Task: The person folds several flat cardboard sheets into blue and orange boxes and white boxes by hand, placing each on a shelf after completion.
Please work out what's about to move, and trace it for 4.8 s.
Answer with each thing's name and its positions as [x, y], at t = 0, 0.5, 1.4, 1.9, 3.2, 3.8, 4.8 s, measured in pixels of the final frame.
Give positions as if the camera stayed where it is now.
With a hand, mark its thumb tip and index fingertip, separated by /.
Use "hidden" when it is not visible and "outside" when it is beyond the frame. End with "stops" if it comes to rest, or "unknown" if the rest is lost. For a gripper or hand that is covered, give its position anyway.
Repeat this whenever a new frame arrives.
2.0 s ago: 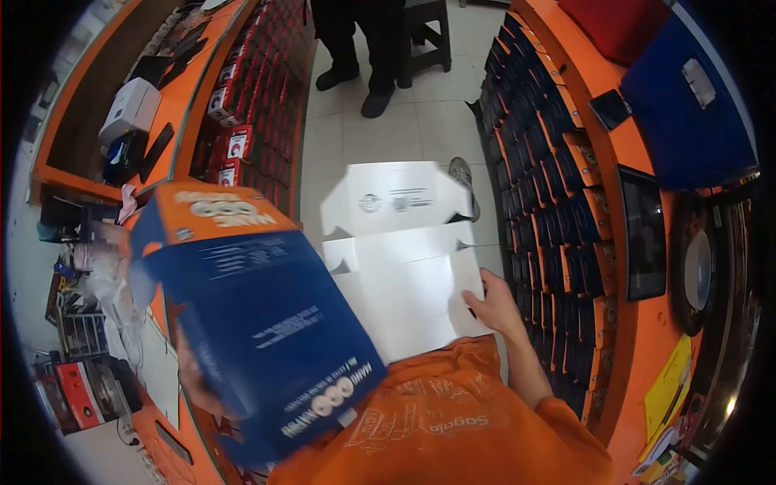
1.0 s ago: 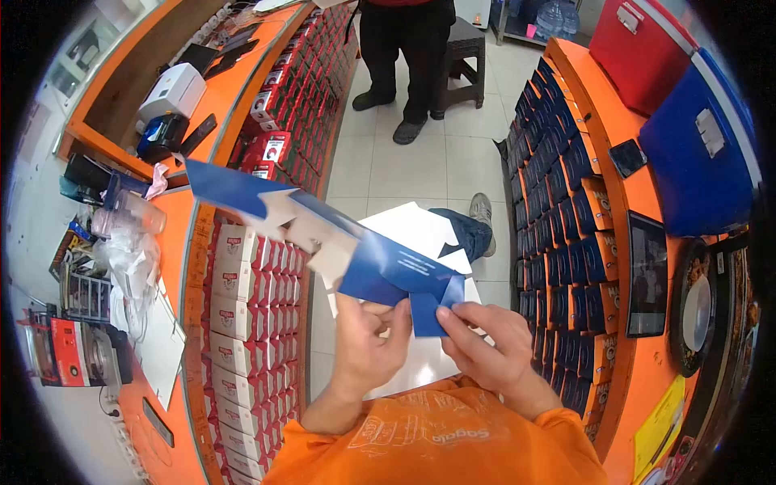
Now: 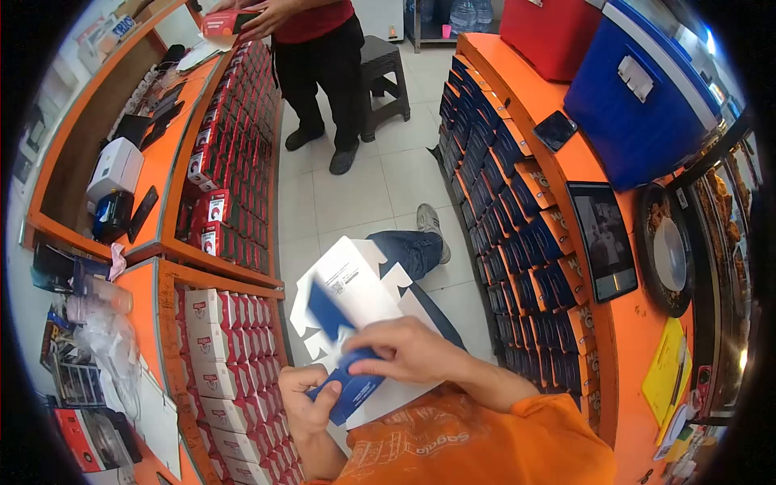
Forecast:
blue and orange cardboard box: [343, 358] [319, 355] [342, 363] [386, 324] [297, 321] [325, 328] [362, 310]
blue and orange cardboard box: [361, 291] [371, 321] [416, 306] [416, 306] [398, 329] [352, 299] [352, 299]
left hand: [337, 377]/[322, 395] [305, 392]/[300, 394] [363, 445]/[324, 413] [388, 381]/[379, 338] [263, 332]/[254, 301] [318, 339]/[305, 310] [365, 293]/[365, 280]
right hand: [358, 365]/[354, 334] [414, 309]/[436, 270] [368, 436]/[346, 405] [371, 394]/[363, 324] [431, 317]/[440, 286] [379, 381]/[371, 343] [406, 330]/[382, 312]

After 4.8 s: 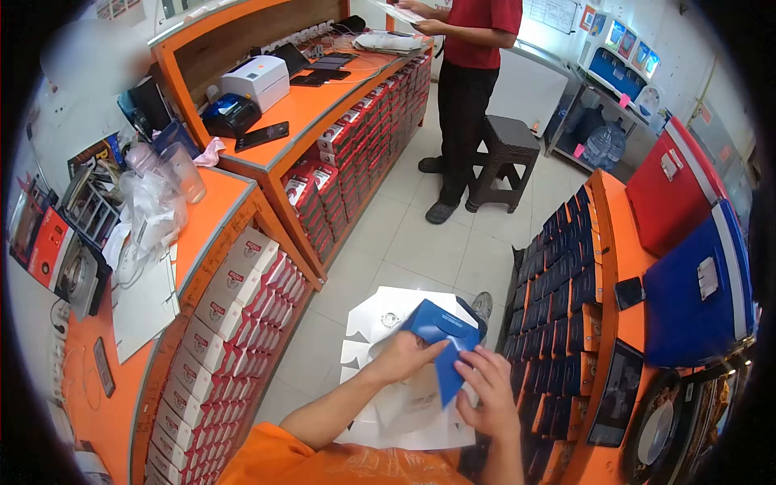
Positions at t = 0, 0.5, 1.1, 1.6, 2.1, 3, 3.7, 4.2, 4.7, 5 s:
blue and orange cardboard box: [436, 352] [435, 368] [414, 416] [420, 409] [419, 401] [570, 341] [591, 330] [594, 322] stops
blue and orange cardboard box: [378, 333] [378, 333] [378, 333] [378, 333] [378, 333] [463, 384] [461, 389] [444, 378] [436, 361] [450, 335]
left hand: [444, 340]/[447, 329] [385, 384]/[405, 379] [424, 415]/[451, 347] [393, 433]/[438, 346] [402, 377]/[408, 327] [450, 405]/[462, 390] [428, 404]/[438, 383] [414, 398]/[423, 378] [415, 348]/[422, 347] [436, 356]/[424, 327]
right hand: [462, 386]/[461, 362] [463, 393]/[494, 340] [464, 406]/[442, 368] [471, 398]/[466, 360] [444, 425]/[454, 385] [553, 354]/[549, 350] [575, 337]/[580, 347] [477, 376]/[475, 369] [437, 434]/[447, 381] [465, 391]/[473, 381]

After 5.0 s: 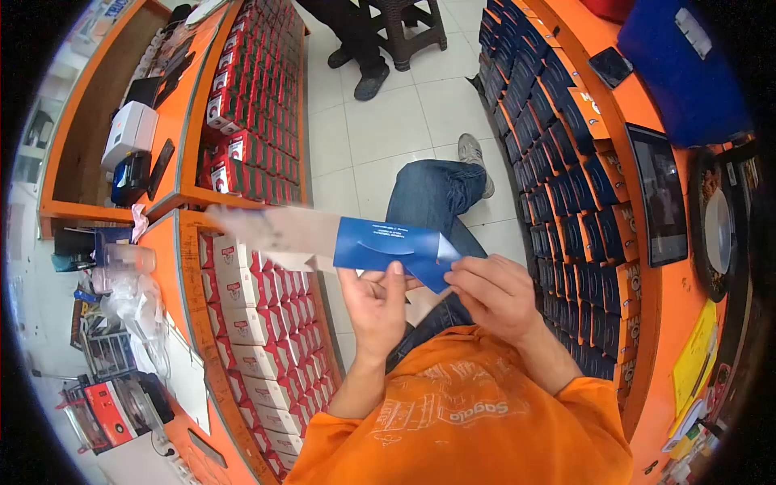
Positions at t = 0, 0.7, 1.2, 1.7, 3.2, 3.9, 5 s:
blue and orange cardboard box: [358, 246] [346, 238] [410, 270] [415, 256] [384, 238] [427, 252] [438, 248]
left hand: [397, 258]/[364, 234] [426, 272]/[396, 252] [391, 298]/[388, 309] [372, 338]/[363, 326] [320, 277]/[322, 252] [376, 267]/[382, 263] [418, 248]/[421, 232]
right hand: [458, 282]/[456, 270] [438, 273]/[445, 253] [430, 291]/[424, 258] [470, 293]/[454, 218] [402, 341]/[384, 317] [412, 288]/[392, 276] [452, 255]/[442, 219]

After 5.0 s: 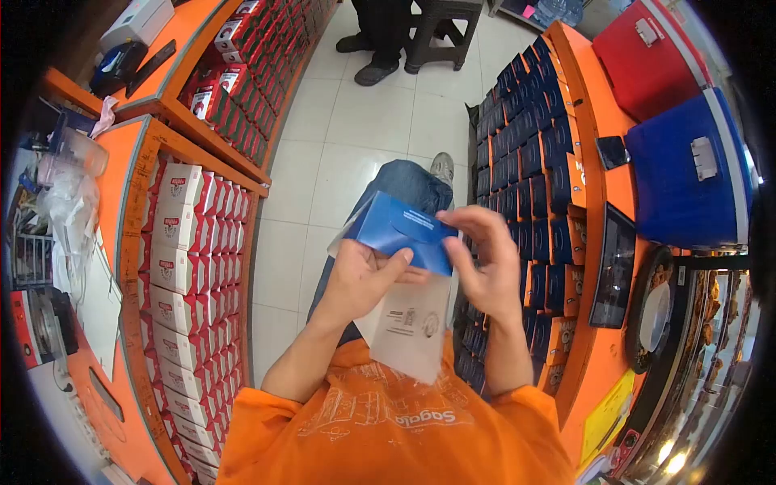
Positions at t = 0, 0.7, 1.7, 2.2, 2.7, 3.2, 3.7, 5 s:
blue and orange cardboard box: [403, 249] [401, 286] [395, 315] [444, 267] [556, 255] [558, 252] [558, 247] [557, 264]
left hand: [411, 242]/[414, 227] [432, 297]/[428, 284] [384, 356]/[395, 242] [401, 197]/[438, 200] [555, 219]/[554, 211] [557, 234]/[554, 221] [557, 228]/[542, 215] [534, 257]/[545, 244]
right hand: [439, 259]/[444, 222] [429, 323]/[420, 241] [447, 337]/[402, 287] [449, 317]/[450, 285] [530, 271]/[526, 266] [537, 262]/[521, 259] [538, 256]/[526, 251] [553, 282]/[542, 273]

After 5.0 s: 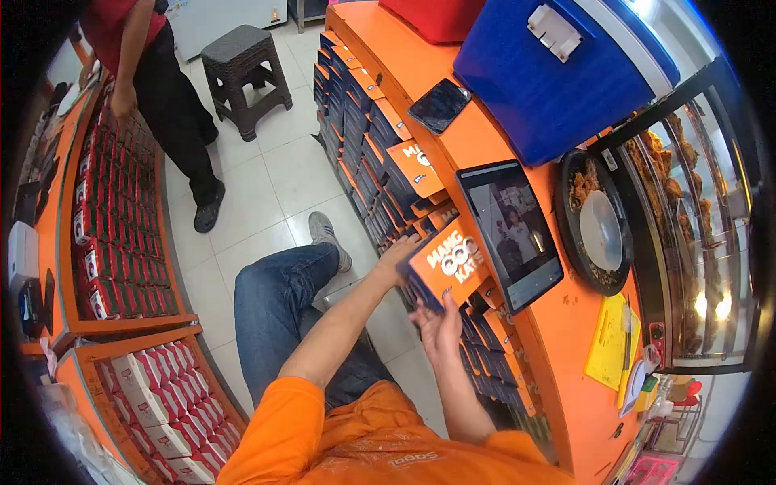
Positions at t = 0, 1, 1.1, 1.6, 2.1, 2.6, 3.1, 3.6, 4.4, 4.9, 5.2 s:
blue and orange cardboard box: [449, 263] [447, 231] hidden hidden hidden hidden hidden hidden hidden hidden hidden
bunch of flat cardboard box blanks: hidden hidden hidden hidden hidden hidden [127, 430] [314, 358] [259, 350] [259, 354] [246, 361]
left hand: [425, 266]/[430, 245] [384, 250]/[393, 223] [337, 279]/[343, 255] [123, 471]/outside [124, 483]/[128, 484] unknown
right hand: [449, 291]/[436, 284] [444, 250]/[435, 261] [435, 259]/[445, 259] [274, 359]/[278, 355] [276, 357]/[282, 354] [273, 358]/[279, 357] [226, 478]/[192, 421] [330, 346]/[328, 344] [282, 366]/[293, 348] [286, 338]/[297, 307] [253, 368]/[272, 321]

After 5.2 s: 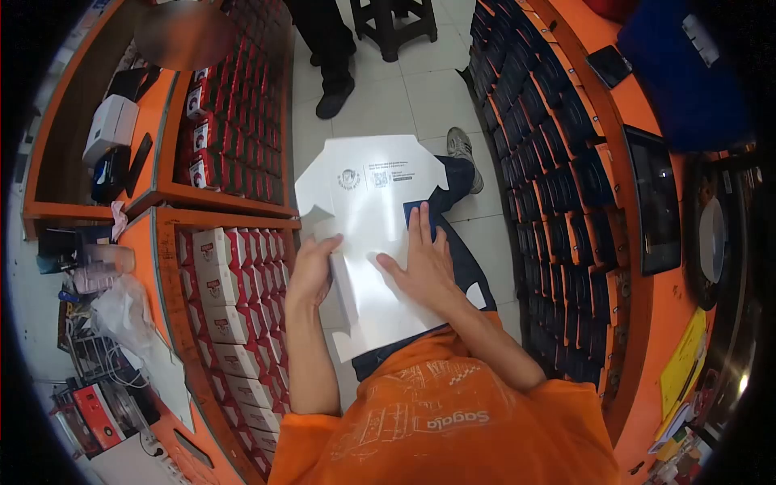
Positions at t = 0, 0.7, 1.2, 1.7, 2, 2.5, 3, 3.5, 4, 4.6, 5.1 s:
bunch of flat cardboard box blanks: [378, 242] [392, 238] [390, 239] [408, 238] [377, 216] [378, 198] [379, 213] [385, 233] [387, 249] [396, 277] [400, 309]
left hand: [327, 225]/[333, 213] [308, 178]/[329, 175] [340, 169]/[333, 154] [311, 218]/[341, 213] [369, 285]/[348, 274] [373, 257]/[341, 245] [374, 290]/[339, 250] [383, 301]/[367, 300] [313, 278]/[338, 259] [352, 324]/[349, 317] [316, 307]/[312, 289]
right hand: [383, 252]/[418, 210] [470, 160]/[451, 160] [390, 164]/[435, 144] [489, 235]/[471, 219] [425, 275]/[445, 239] [408, 244]/[447, 206] [413, 278]/[401, 259] [440, 294]/[456, 288] [476, 250]/[447, 243] [464, 293]/[462, 294] [418, 221]/[419, 171]

